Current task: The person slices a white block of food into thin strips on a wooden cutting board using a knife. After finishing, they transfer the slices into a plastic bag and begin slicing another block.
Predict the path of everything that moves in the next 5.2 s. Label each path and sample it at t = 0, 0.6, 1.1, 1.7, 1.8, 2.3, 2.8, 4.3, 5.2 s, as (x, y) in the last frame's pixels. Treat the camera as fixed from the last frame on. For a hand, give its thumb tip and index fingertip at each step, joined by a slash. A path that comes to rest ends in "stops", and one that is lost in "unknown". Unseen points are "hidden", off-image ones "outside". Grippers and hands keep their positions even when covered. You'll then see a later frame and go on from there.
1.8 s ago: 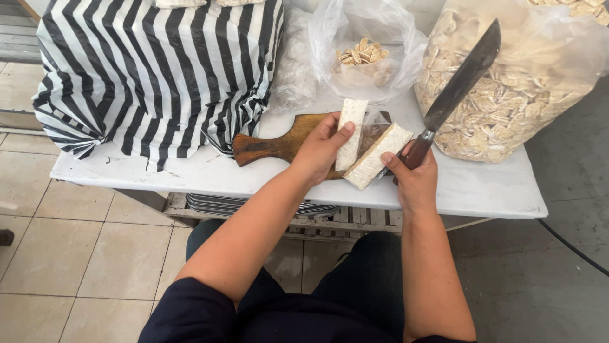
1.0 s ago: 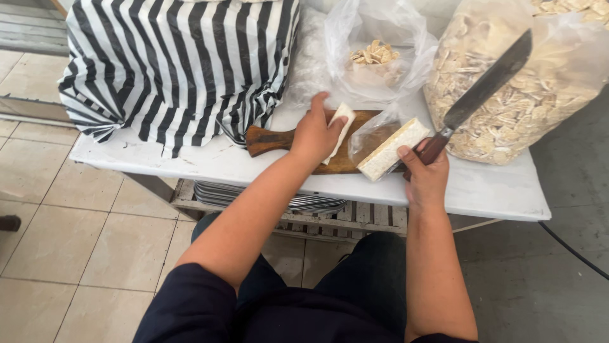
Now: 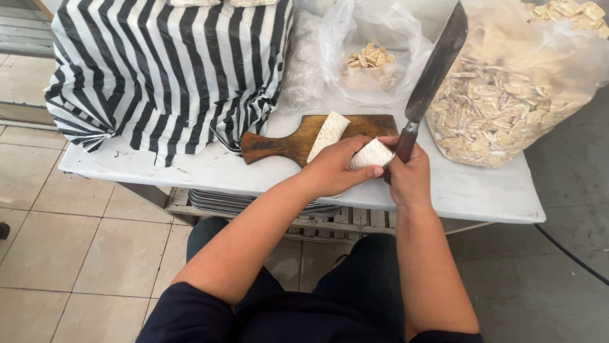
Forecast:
large knife with wooden handle: (428, 88) (445, 75) (391, 73) (474, 76) (472, 78) (465, 85) (438, 96) (430, 101) (433, 100)
white tempeh block: (328, 135) (328, 135) (328, 135) (328, 135) (328, 135) (328, 135) (331, 137) (363, 132) (352, 140)
white tempeh block: (371, 155) (331, 138) (352, 138) (376, 129) (377, 128) (384, 145) (371, 156) stops
clear plastic wrapper: hidden (363, 147) (364, 169) (359, 166) (348, 168) (287, 128) hidden (330, 171) (311, 148)
left hand: (380, 173)/(375, 143) (342, 135)/(321, 115) (360, 161)/(345, 93) (332, 152)/(332, 119) (320, 148)/(336, 127) (300, 125)/(284, 130) (341, 164)/(329, 139) (357, 146)/(359, 126) (302, 163)/(312, 144)
right hand: (384, 151)/(382, 140) (382, 140)/(387, 135) (368, 138)/(370, 119) (412, 123)/(418, 117) (412, 124)/(418, 118) (416, 132)/(421, 127) (397, 150)/(406, 141) (389, 159)/(399, 146) (389, 157)/(399, 145)

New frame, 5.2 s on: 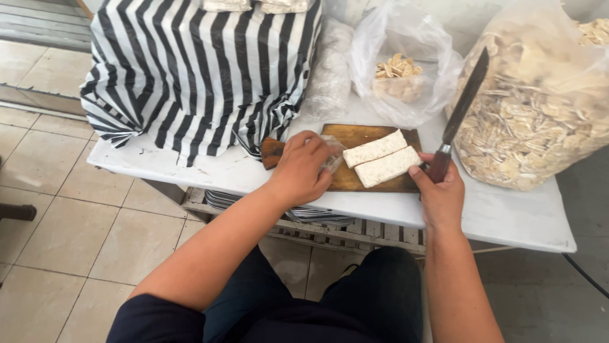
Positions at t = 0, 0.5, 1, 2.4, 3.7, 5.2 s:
large knife with wooden handle: (461, 112) (461, 110) (459, 109) (460, 109) (458, 114) (389, 183)
white tempeh block: (374, 149) (374, 149) (374, 149) (374, 149) (374, 149) (349, 150)
white tempeh block: (388, 167) (388, 167) (388, 167) (388, 167) (388, 167) (354, 170)
clear plastic wrapper: (331, 154) (328, 153) (347, 138) hidden hidden hidden
left hand: (321, 170)/(333, 151) (320, 149)/(329, 150) (337, 141)/(354, 127) (324, 107)/(325, 103) (342, 134)/(345, 107) (347, 183)/(349, 148)
right hand: (410, 168)/(421, 156) (411, 168)/(423, 156) (410, 167)/(422, 155) (411, 166)/(422, 154) (410, 169)/(420, 158) (404, 224)/(402, 192)

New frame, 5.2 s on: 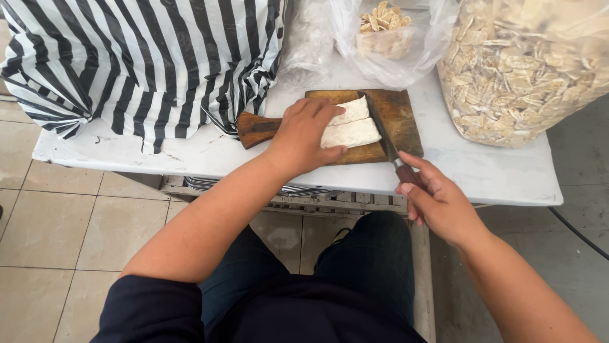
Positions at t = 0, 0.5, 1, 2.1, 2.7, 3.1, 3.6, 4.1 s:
large knife with wooden handle: (387, 146) (376, 144) (372, 146) (372, 144) (369, 145) (365, 142) (380, 157) (380, 161)
white tempeh block: (341, 112) (334, 112) (317, 113) (314, 114) stops
white tempeh block: (348, 134) (340, 134) (338, 132) (328, 131) stops
left hand: (341, 150)/(341, 109) (342, 149)/(338, 111) (351, 142)/(350, 121) (353, 138)/(351, 114) stops
right hand: (405, 189)/(401, 155) (385, 190)/(384, 152) (381, 191)/(382, 156) (394, 185)/(386, 156) (388, 186)/(382, 163) (379, 177)/(374, 160) (403, 200)/(397, 178) (404, 199)/(400, 183)

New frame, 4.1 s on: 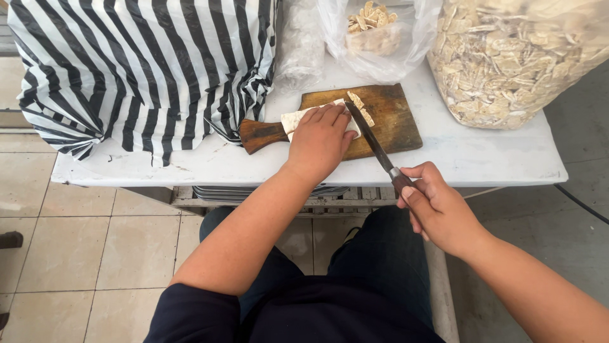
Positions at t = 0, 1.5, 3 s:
large knife with wooden handle: (381, 157) (388, 163) (393, 171)
right hand: (407, 192)/(403, 177) (414, 198)/(408, 185) (421, 205)/(412, 192)

